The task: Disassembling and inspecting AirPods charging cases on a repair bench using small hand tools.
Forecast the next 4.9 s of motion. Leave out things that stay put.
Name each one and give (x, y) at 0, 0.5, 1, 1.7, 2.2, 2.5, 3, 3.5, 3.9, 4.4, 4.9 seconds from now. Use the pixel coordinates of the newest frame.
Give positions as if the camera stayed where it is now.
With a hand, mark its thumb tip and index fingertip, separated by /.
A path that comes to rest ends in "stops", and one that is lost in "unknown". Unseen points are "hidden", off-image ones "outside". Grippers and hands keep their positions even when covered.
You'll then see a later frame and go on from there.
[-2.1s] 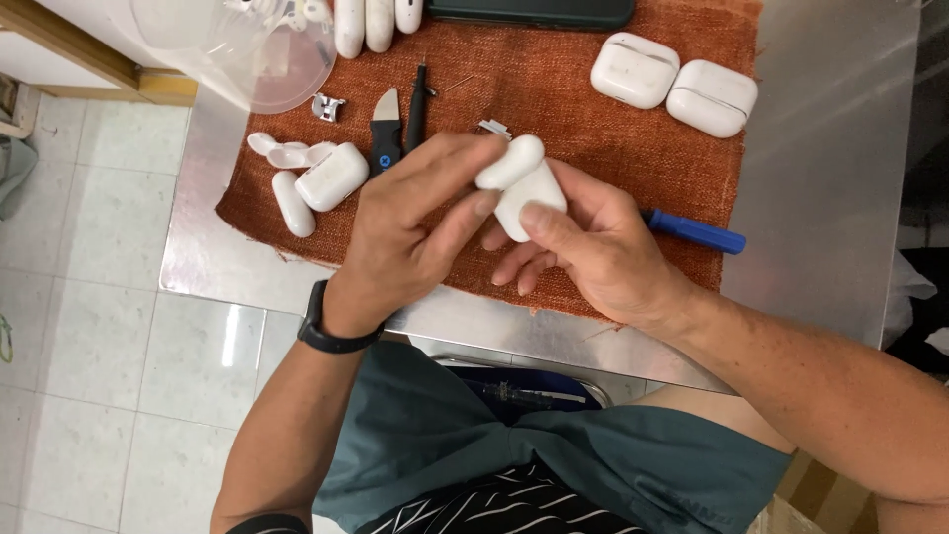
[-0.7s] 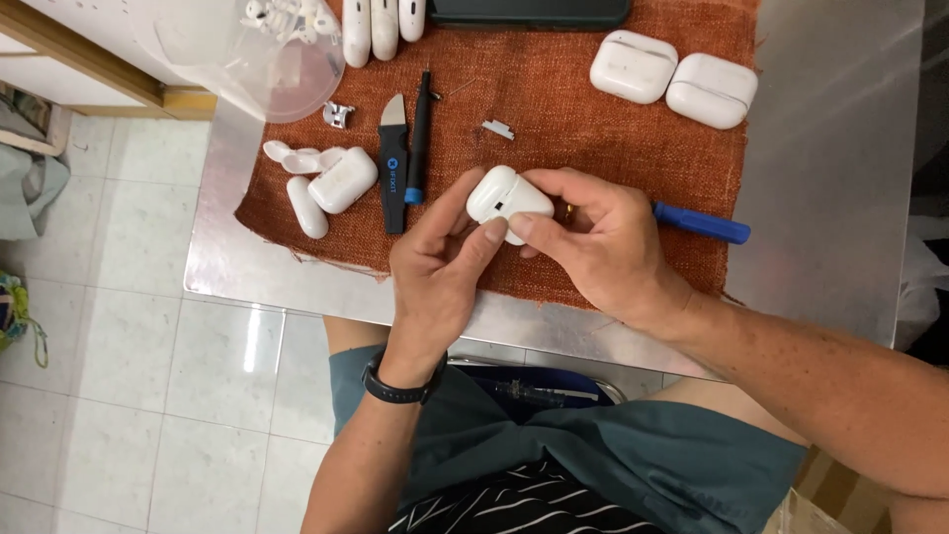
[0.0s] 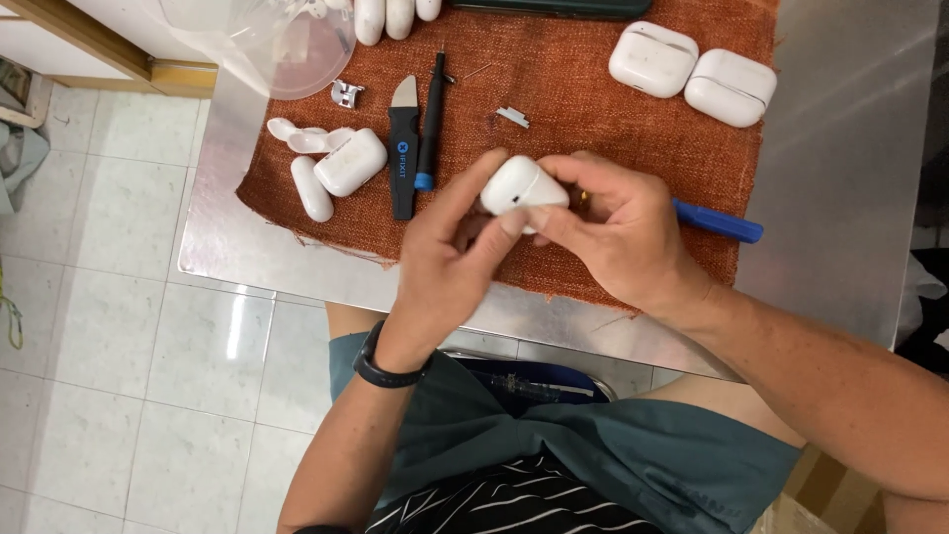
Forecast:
small white AirPods case: (523, 193) (524, 194) (523, 194) (535, 191) (523, 182) (532, 186) (522, 171) (526, 182) (517, 183) (492, 196) (487, 188)
blue-handled screwdriver: (709, 220) (709, 220) (709, 220) (709, 220) (709, 220) (709, 220) (709, 220) (709, 220) (709, 220) (667, 223) (615, 312)
left hand: (513, 212)/(497, 154) (514, 190)/(499, 155) (494, 166)/(485, 140) (524, 204)/(529, 182) (510, 193)/(517, 165) (528, 201)/(537, 175) (514, 181)/(535, 180) (495, 169)/(525, 188) (495, 194)/(517, 169) (475, 197)/(504, 184) (477, 188)/(501, 167)
right hand: (536, 209)/(529, 167) (538, 190)/(509, 164) (534, 206)/(507, 183) (553, 186)/(516, 172) (531, 206)/(521, 165) (533, 218)/(523, 184) (525, 208)/(518, 172) (530, 211)/(546, 155) (530, 213)/(544, 177) (624, 213)/(637, 186) (556, 216)/(537, 210)

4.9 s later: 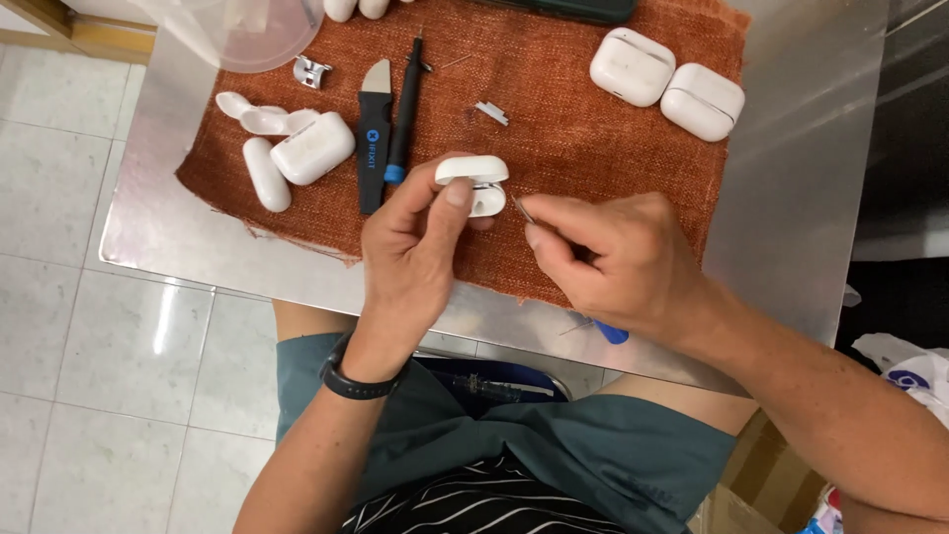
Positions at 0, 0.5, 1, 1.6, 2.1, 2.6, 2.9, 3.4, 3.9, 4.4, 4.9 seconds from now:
small white AirPods case: (473, 185) (489, 188) (496, 190) (474, 195) (475, 201) (496, 197) (502, 194) (511, 193) (513, 204) (508, 190) (500, 199)
blue-handled screwdriver: (601, 320) (603, 299) (607, 303) (636, 271) (664, 240) stops
left hand: (463, 185)/(487, 164) (481, 189)/(497, 169) (488, 191)/(502, 167) (444, 181)/(469, 143) (452, 200)/(474, 157) (475, 218)/(481, 157) (488, 221)/(485, 164) (498, 218)/(498, 168) (496, 220)/(502, 175) (502, 226)/(490, 164) (506, 235)/(465, 151)
right hand: (541, 219)/(522, 212) (529, 211)/(525, 237) (530, 213)/(523, 232) (523, 220)/(541, 164) (471, 217)/(494, 187) (498, 217)/(489, 177) (508, 201)/(489, 184) (518, 205)/(502, 171) (513, 218)/(507, 173) (523, 186)/(499, 178) (519, 208)/(504, 149)

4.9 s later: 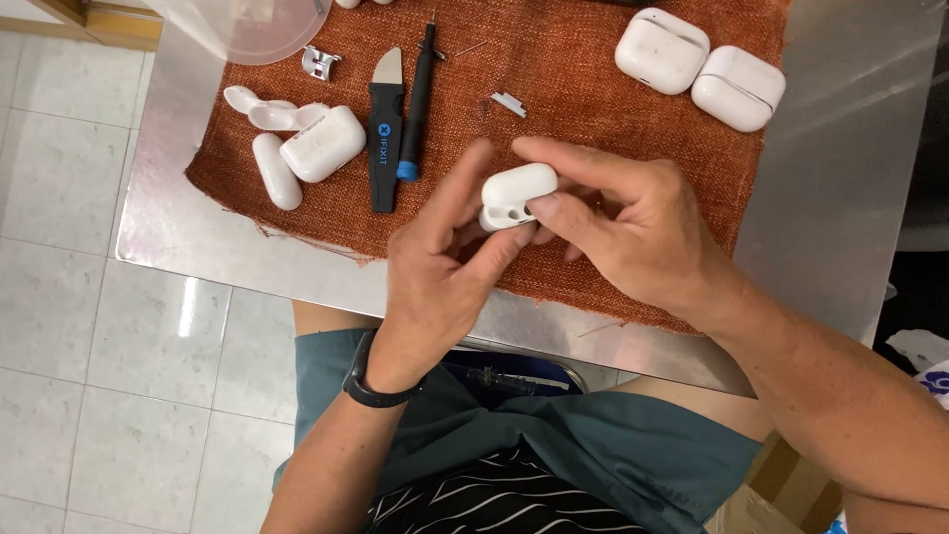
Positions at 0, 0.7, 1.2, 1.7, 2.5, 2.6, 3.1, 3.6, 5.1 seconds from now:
small white AirPods case: (517, 197) (507, 206) (498, 214) (502, 222) (511, 208) (504, 219) (517, 203) (523, 189) (485, 201)
left hand: (524, 235)/(481, 147) (508, 230)/(492, 164) (499, 231)/(501, 184) (504, 228)/(509, 202) (513, 247)/(498, 155) (509, 253)/(496, 166) (502, 219)/(504, 145) (501, 212)/(521, 136) (492, 230)/(473, 138)
right hand: (537, 207)/(523, 144) (519, 248)/(530, 156) (512, 239)/(505, 158) (513, 246)/(508, 182) (522, 253)/(518, 155) (504, 242)/(518, 165) (512, 211)/(526, 145) (525, 192)/(539, 122) (499, 212)/(518, 168)

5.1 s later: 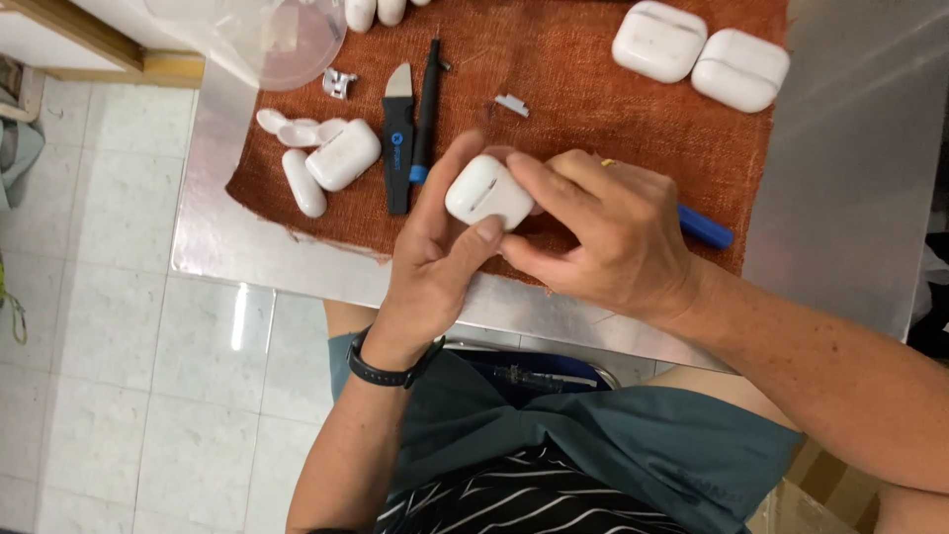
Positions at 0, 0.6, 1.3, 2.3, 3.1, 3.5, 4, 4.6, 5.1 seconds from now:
small white AirPods case: (488, 194) (492, 198) (493, 200) (508, 214) (495, 202) (491, 183) (498, 220) stops
white AirPods Pro case: (740, 70) (740, 70) (740, 70) (805, 43) (717, 66) (732, 75) stops
stained off-white AirPods Pro case: (360, 13) (360, 13) (360, 13) (360, 13) (360, 13) (360, 13) outside outside (491, 120)
left hand: (494, 221)/(476, 138) (496, 223)/(479, 151) (490, 218)/(478, 155) (504, 234)/(494, 166) (506, 219)/(491, 167) (503, 193)/(483, 132) (365, 3)/outside outside (462, 154)/(426, 39)
right hand: (502, 205)/(515, 161) (499, 222)/(509, 181) (675, 95)/(715, 7) (849, 3)/(781, 53) (727, 108)/(721, 19) (737, 49)/outside (601, 472)/(654, 463) (627, 71)/(578, 45) (523, 130)/(504, 94)

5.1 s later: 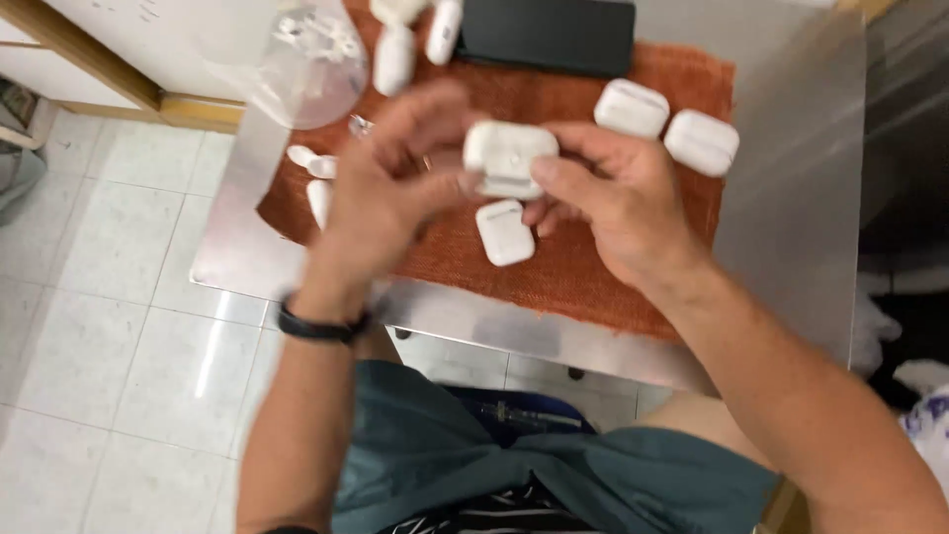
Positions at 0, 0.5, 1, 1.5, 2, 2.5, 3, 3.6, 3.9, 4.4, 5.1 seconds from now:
stained off-white AirPods Pro case: (510, 159) (499, 187) (508, 203) (510, 193) (507, 193) (491, 219) (501, 213) (489, 212) stops
left hand: (487, 183)/(464, 94) (493, 222)/(460, 159) (493, 246)/(471, 172) (483, 235)/(458, 176) (471, 232)/(442, 171) (452, 235)/(478, 222) (493, 258)/(450, 189) (424, 225)/(442, 195) (422, 224)/(445, 194) (424, 226)/(447, 198) (439, 236)/(441, 201)
right hand: (535, 168)/(518, 141) (513, 205)/(506, 170) (508, 236)/(502, 233) (511, 226)/(510, 222) (505, 230)/(502, 218) (534, 233)/(539, 205) (523, 232)/(528, 168) (517, 237)/(517, 177) (519, 237)/(519, 177) (518, 235)/(520, 154) (518, 229)/(523, 156)

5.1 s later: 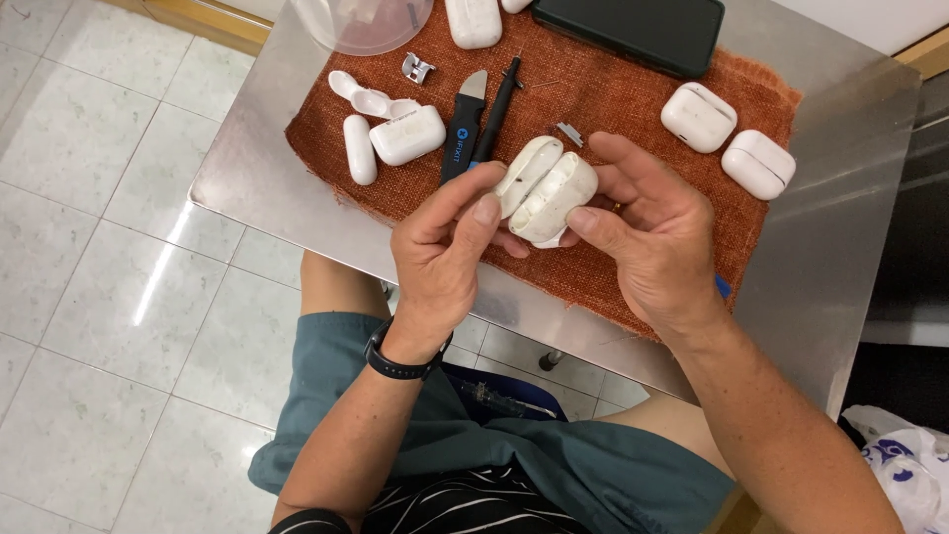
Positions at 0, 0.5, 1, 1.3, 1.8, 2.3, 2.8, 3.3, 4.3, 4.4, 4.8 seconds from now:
stained off-white AirPods Pro case: (546, 190) (553, 190) (551, 189) (575, 175) (504, 20) (606, 97) (669, 106) (650, 107) (693, 87) (690, 88) (682, 93)
small silver hinge strip: (569, 133) (569, 133) (569, 133) (569, 133) (569, 133) (569, 133) (569, 133) (569, 133) (599, 97) (605, 90) (617, 64)
left hand: (492, 207)/(497, 169) (506, 210)/(514, 169) (492, 200)/(516, 166) (576, 233)/(549, 158) (474, 16)/(442, 40) (601, 79)/(610, 61) (650, 120)/(684, 84) (645, 46)/(655, 41) (593, 106)/(604, 113) (594, 96)/(616, 89) (595, 72)/(631, 53)
right hand: (573, 216)/(593, 140) (593, 207)/(588, 153) (591, 206)/(587, 149) (598, 197)/(615, 135) (727, 103)/(741, 62) (616, 159)/(610, 152) (655, 118)/(646, 104) (631, 148)/(632, 107) (665, 123)/(676, 95) (662, 125)/(670, 99) (656, 131)/(662, 101)

